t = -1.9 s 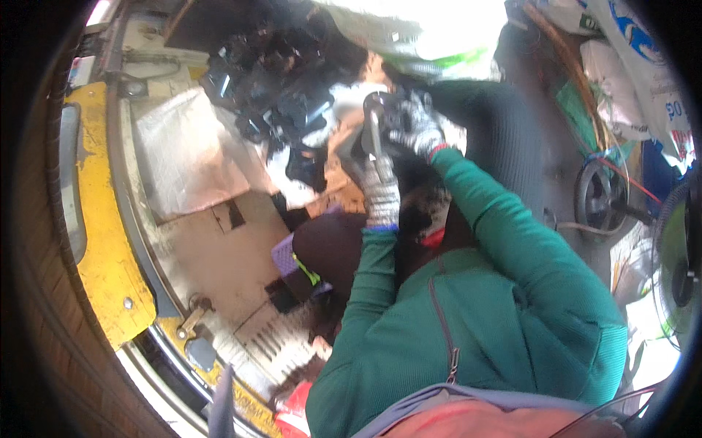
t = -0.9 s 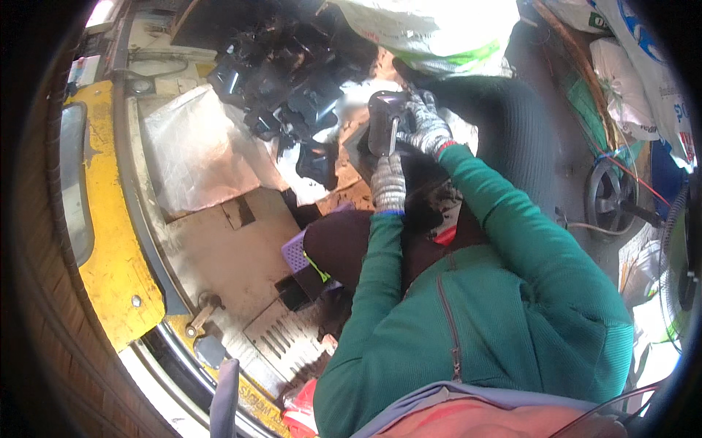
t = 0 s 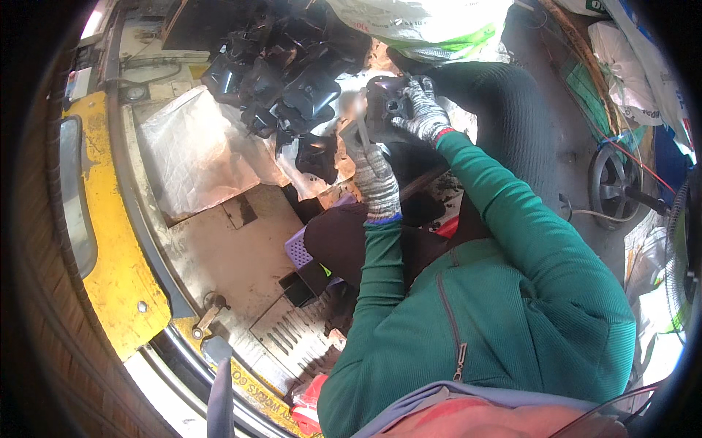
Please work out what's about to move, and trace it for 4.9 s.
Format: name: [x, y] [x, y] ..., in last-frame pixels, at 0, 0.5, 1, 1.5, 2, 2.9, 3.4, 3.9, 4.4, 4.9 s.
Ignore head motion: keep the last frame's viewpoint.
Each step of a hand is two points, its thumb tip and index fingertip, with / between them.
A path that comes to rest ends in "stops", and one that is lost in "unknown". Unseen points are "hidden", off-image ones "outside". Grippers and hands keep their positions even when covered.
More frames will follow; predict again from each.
L-shaped metal hex key: [362, 129] [391, 129] [377, 125] [381, 127] [369, 121] [365, 121] [375, 137] [362, 130] [267, 184] [208, 230]
black molded plastic housing: [388, 107] [384, 110] [391, 103] [381, 109] [384, 107] [384, 105] [373, 117] [386, 110] [391, 146] [395, 145]
left hand: [382, 146]/[377, 149] [394, 147]/[391, 153] [388, 150]/[390, 149] [382, 147]/[372, 154] [373, 148]/[362, 153] [363, 147]/[351, 150] [377, 156]/[368, 160] [372, 161]/[372, 158] [324, 206]/[303, 197] [267, 214]/[248, 223]
right hand: [393, 121]/[400, 89] [392, 120]/[399, 90] [393, 117]/[404, 89] [388, 119]/[398, 86] [392, 123]/[400, 89] [391, 123]/[397, 89] [382, 129]/[386, 93] [392, 119]/[398, 87] [394, 157]/[392, 122] [416, 156]/[413, 132]

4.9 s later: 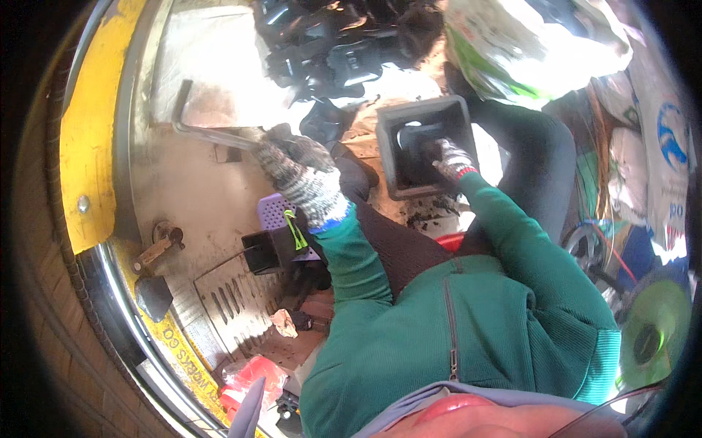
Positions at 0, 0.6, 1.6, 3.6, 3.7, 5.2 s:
L-shaped metal hex key: [214, 135] [258, 146] [253, 137] [409, 139] [413, 139] [417, 134]
black molded plastic housing: hidden hidden [340, 91] [419, 118] [420, 118] [418, 113]
left hand: [293, 147]/[263, 148] [267, 168]/[288, 159] [282, 151]/[306, 143] [408, 165]/[408, 164] [411, 164]/[411, 163] [410, 159]/[411, 153]
right hand: [434, 164]/[438, 142] [340, 110]/[342, 95] [348, 77]/[349, 76] [427, 144]/[430, 142] [427, 147]/[430, 143] [416, 130]/[432, 99]

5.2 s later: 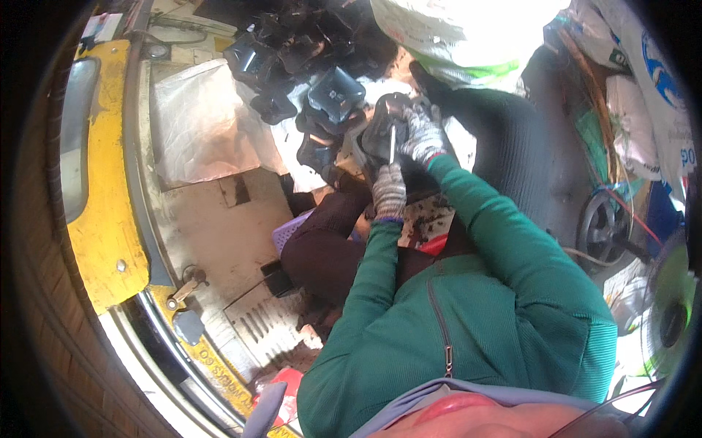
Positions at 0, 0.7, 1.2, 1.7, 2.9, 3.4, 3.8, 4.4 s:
L-shaped metal hex key: [393, 146] [393, 139] [395, 144] [388, 127] [373, 125] [382, 133] [384, 126] [389, 132]
black molded plastic housing: [392, 124] [389, 122] [389, 121] [396, 114] [398, 110] [387, 116] [396, 112] [389, 115]
left hand: [392, 171]/[392, 165] [391, 161]/[397, 163] [395, 164]/[395, 166] [392, 153]/[396, 158] [384, 149]/[375, 149] [388, 151]/[382, 155] [386, 151]/[390, 159] [389, 152]/[393, 160]
right hand: [393, 141]/[402, 107] [396, 136]/[410, 102] [398, 131]/[404, 101] [402, 131]/[413, 96] [403, 131]/[414, 95] [398, 133]/[408, 96] [400, 130]/[410, 96] [395, 131]/[403, 97]

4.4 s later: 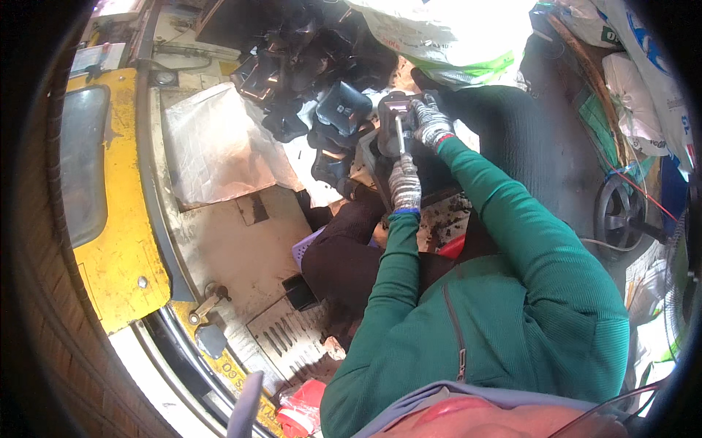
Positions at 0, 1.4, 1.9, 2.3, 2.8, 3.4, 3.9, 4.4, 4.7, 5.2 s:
L-shaped metal hex key: [400, 136] [347, 180] hidden hidden hidden hidden hidden hidden hidden hidden
black molded plastic housing: [398, 119] [433, 183] [436, 177] [439, 174] [443, 184] [448, 185] [443, 172] [442, 165] [439, 180] [443, 182]
left hand: [401, 156]/[406, 164] [343, 199]/[327, 154] [361, 188]/[348, 180] [377, 177]/[364, 145] [418, 164]/[412, 146] [446, 155]/[443, 141] [351, 173]/[374, 156] [398, 179]/[384, 163] [415, 173]/[409, 158] [419, 161]/[411, 146]
right hand: [406, 135]/[411, 101] [417, 201]/[427, 152] [416, 202]/[424, 157] [424, 196]/[431, 154] [429, 196]/[436, 156] [430, 191]/[436, 155] [431, 190]/[437, 156] [429, 182]/[435, 152] [426, 189]/[432, 158] [429, 184]/[436, 156]

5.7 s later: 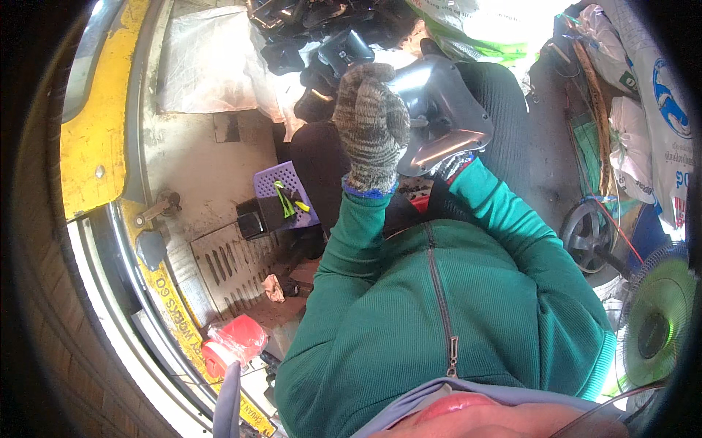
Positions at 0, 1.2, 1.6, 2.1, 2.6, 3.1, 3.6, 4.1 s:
L-shaped metal hex key: hidden [310, 75] [323, 108] [336, 140] [325, 123] [330, 125] [334, 126] [383, 174]
black molded plastic housing: [430, 118] [417, 89] [394, 119] [398, 110] [398, 110] [398, 110] [398, 110] hidden
black molded plastic housing: hidden hidden hidden hidden hidden hidden [308, 33] [375, 111]
left hand: [356, 74]/[359, 51] [219, 49]/[235, 33] [250, 87]/[261, 78] [293, 101]/[312, 88] [300, 111]/[319, 107] [294, 104]/[313, 106] [280, 107]/[298, 101] [335, 110]/[339, 102]
right hand: [412, 131]/[424, 111] [423, 87]/[428, 70] [401, 119]/[401, 105] [375, 61]/[375, 51] [354, 6]/outside [358, 19]/[357, 13] [338, 42]/[324, 35] [424, 102]/[422, 53]

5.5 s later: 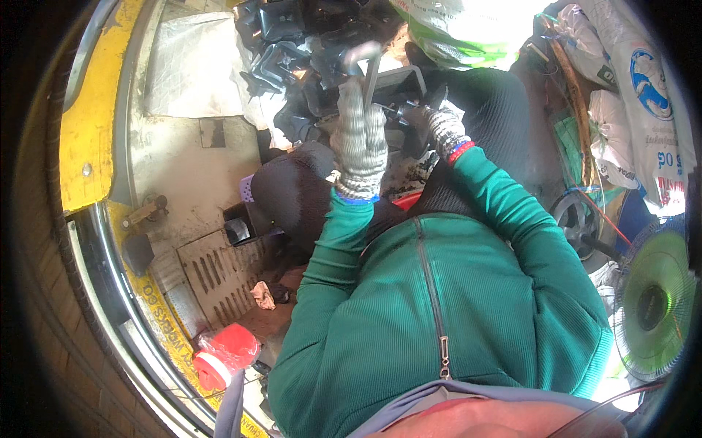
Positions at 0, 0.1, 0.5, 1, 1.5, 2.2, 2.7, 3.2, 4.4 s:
L-shaped metal hex key: [371, 77] [381, 124] [344, 102] [373, 108] [388, 91] [384, 107] [388, 82] [366, 73] [380, 103]
black molded plastic housing: [408, 123] [403, 116] [401, 105] [404, 90] [395, 85] [391, 84] [398, 82] [397, 84] [385, 90]
left hand: [378, 122]/[369, 95] [379, 131]/[374, 111] [354, 122]/[354, 125] [375, 132]/[374, 128] [387, 114]/[384, 109] [372, 117]/[366, 111] [385, 108]/[378, 102] [370, 116]/[367, 113] [370, 118]/[368, 122]
right hand: [416, 123]/[418, 120] [418, 114]/[420, 113] [424, 90]/[427, 93] [425, 92]/[442, 98] [399, 103]/[411, 70] [393, 97]/[404, 70] [396, 100]/[414, 70] [394, 104]/[410, 74] [394, 108]/[409, 73]

